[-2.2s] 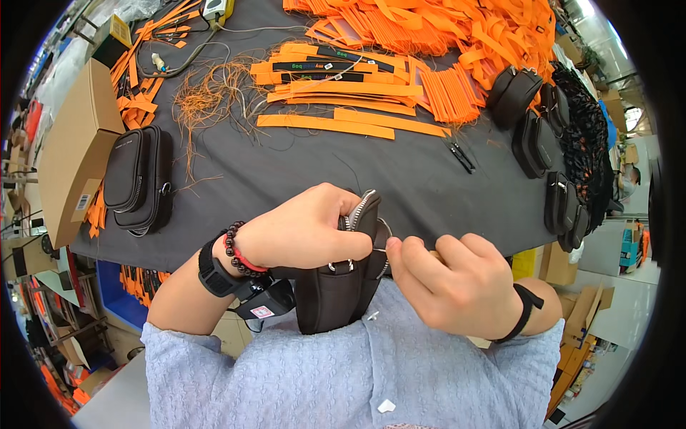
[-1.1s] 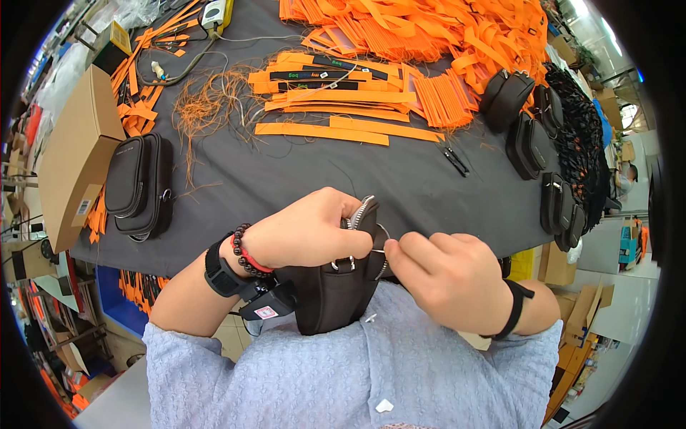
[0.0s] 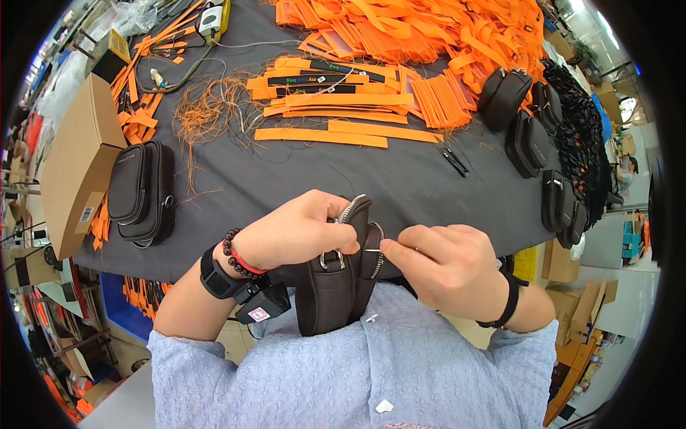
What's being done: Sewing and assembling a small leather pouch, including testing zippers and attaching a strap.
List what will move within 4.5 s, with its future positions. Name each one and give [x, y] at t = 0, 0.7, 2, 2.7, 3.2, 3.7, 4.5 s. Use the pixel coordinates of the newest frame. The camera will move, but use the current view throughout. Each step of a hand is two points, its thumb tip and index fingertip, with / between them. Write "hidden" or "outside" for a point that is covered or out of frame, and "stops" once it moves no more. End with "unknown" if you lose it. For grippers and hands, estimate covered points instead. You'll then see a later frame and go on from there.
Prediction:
awl with wooden handle: [379, 251] [376, 249] [409, 252] [392, 252] [381, 252] [379, 248] [380, 246]
right hand: [405, 261]/[396, 249] [399, 265]/[394, 254] [362, 269]/[388, 263] [363, 258]/[365, 248] [404, 257]/[402, 250] stops

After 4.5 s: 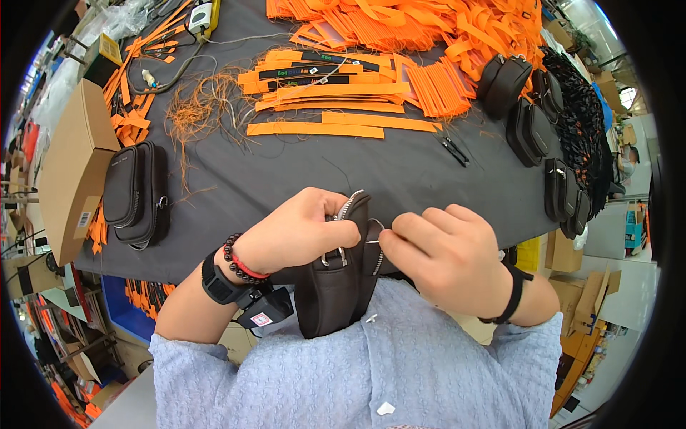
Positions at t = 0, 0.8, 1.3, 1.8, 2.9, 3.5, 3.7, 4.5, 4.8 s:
dark leather zippered pouch: [338, 271] [339, 272] [332, 278] [318, 283] [320, 283] [319, 281] stops
awl with wooden handle: [378, 241] [379, 248] [365, 271] [353, 269] [356, 267] [353, 265] [353, 265] [348, 265] [346, 264]
left hand: [353, 240]/[356, 242] [344, 256]/[361, 247] [334, 275]/[340, 273] [316, 273]/[328, 265] [324, 273]/[337, 261] [320, 272]/[335, 260] [321, 272]/[336, 261] [319, 268]/[332, 260] [313, 267]/[329, 255]
right hand: [406, 254]/[402, 248] [405, 252]/[398, 245] [394, 276]/[381, 265] [385, 272]/[372, 265] [386, 275]/[385, 273] [383, 280]/[385, 270] [383, 280]/[385, 270] [374, 276]/[366, 266] [357, 269]/[360, 263]

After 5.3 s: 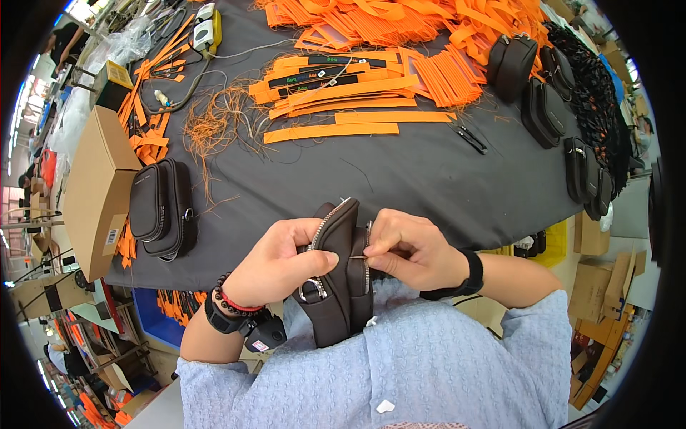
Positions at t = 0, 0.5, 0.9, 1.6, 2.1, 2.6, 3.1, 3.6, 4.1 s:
awl with wooden handle: [363, 257] [369, 259] [367, 261] [362, 260] [356, 255] [354, 233] [389, 234] [387, 221] [397, 224]
left hand: [332, 259]/[348, 252] [335, 263]/[352, 254] [336, 264]/[351, 257] [330, 264]/[345, 249] [328, 255]/[342, 247] [333, 255]/[349, 250] [351, 254]/[367, 244] [363, 240]/[377, 239] [358, 245]/[376, 237]
right hand: [370, 265]/[371, 259] [396, 264]/[391, 261] [402, 269]/[386, 264] [376, 265]/[377, 262] [364, 261]/[368, 255] [365, 230]/[364, 231] [376, 264]/[377, 244] [379, 251]/[384, 240] [383, 248]/[388, 241]

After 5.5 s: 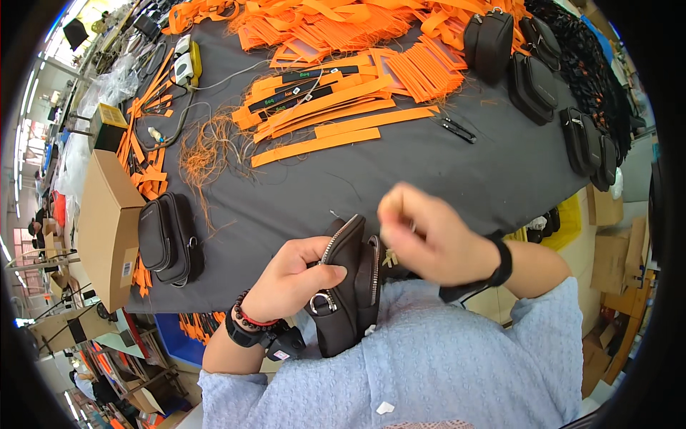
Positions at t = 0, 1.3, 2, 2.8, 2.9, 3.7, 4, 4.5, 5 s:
dark leather zippered pouch: [345, 287] [341, 263] [341, 285] stops
awl with wooden handle: [412, 226] [407, 171] stops
black thread snips: [458, 130] [451, 124] [397, 236] [378, 245] [376, 244] [377, 248] [384, 232] [381, 252] [379, 252]
left hand: [342, 272]/[359, 262] [334, 248]/[349, 237] [340, 264]/[354, 259] [339, 274]/[358, 262] [339, 273]/[358, 262] [339, 268]/[356, 257] [341, 269]/[357, 259] [349, 270]/[366, 260] [344, 266]/[366, 254]
right hand: [382, 235]/[388, 227] [454, 138]/[457, 134] [390, 254]/[407, 237] [379, 266]/[396, 244] [377, 267]/[394, 245] [372, 270]/[392, 252] [379, 254]/[395, 246] [382, 272]/[403, 246] [375, 272]/[398, 253]

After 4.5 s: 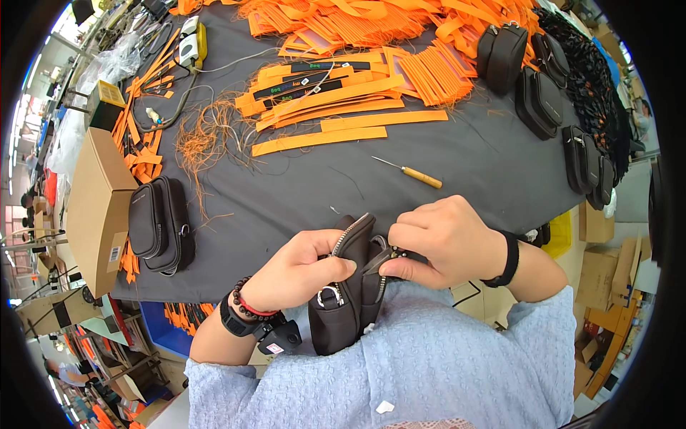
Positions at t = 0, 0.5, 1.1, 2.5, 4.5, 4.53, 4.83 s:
black thread snips: [388, 254] [385, 254] [383, 253] [411, 243] [395, 245] stops
left hand: [350, 269]/[368, 260] [345, 265]/[367, 253] [341, 262]/[361, 254] [354, 266]/[365, 266] [365, 256]/[378, 257] stops
right hand: [384, 273]/[407, 248] [377, 273]/[400, 255] [373, 266]/[397, 258] [380, 266]/[399, 255] [397, 260]/[415, 235] stops

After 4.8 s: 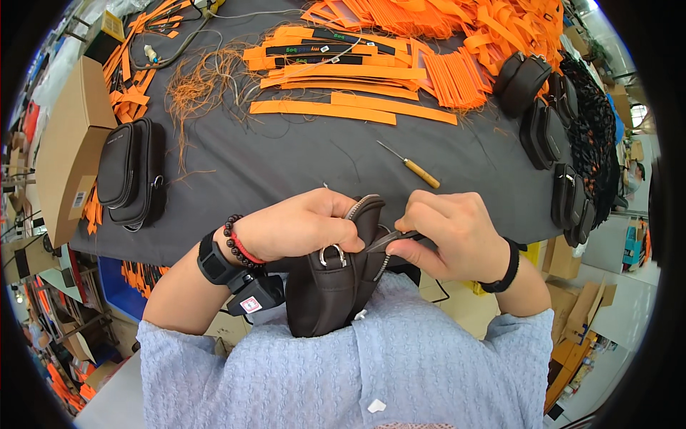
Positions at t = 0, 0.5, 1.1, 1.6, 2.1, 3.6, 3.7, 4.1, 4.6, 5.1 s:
dark leather zippered pouch: [334, 271] [336, 271] [336, 270] [337, 268] [337, 267] [347, 244] [353, 243] [354, 213] [356, 234] [359, 248]
black thread snips: [392, 237] [433, 212] [438, 213] [386, 227] [394, 218] [470, 159] stops
left hand: [358, 243]/[369, 245] [360, 241]/[370, 246] [354, 247]/[364, 245] [348, 247]/[362, 243] [349, 246]/[364, 242] [326, 244]/[337, 226] [333, 234]/[343, 215] [337, 270]/[315, 197] [326, 275]/[331, 215] [328, 289]/[337, 242]
right hand: [391, 252]/[415, 234] [408, 239]/[408, 218] [412, 215]/[414, 209] [381, 241]/[392, 228] [393, 223]/[400, 215] [397, 243]/[395, 179] [384, 245]/[384, 186] [378, 233]/[366, 209] [364, 252]/[358, 228] [366, 276]/[367, 261]

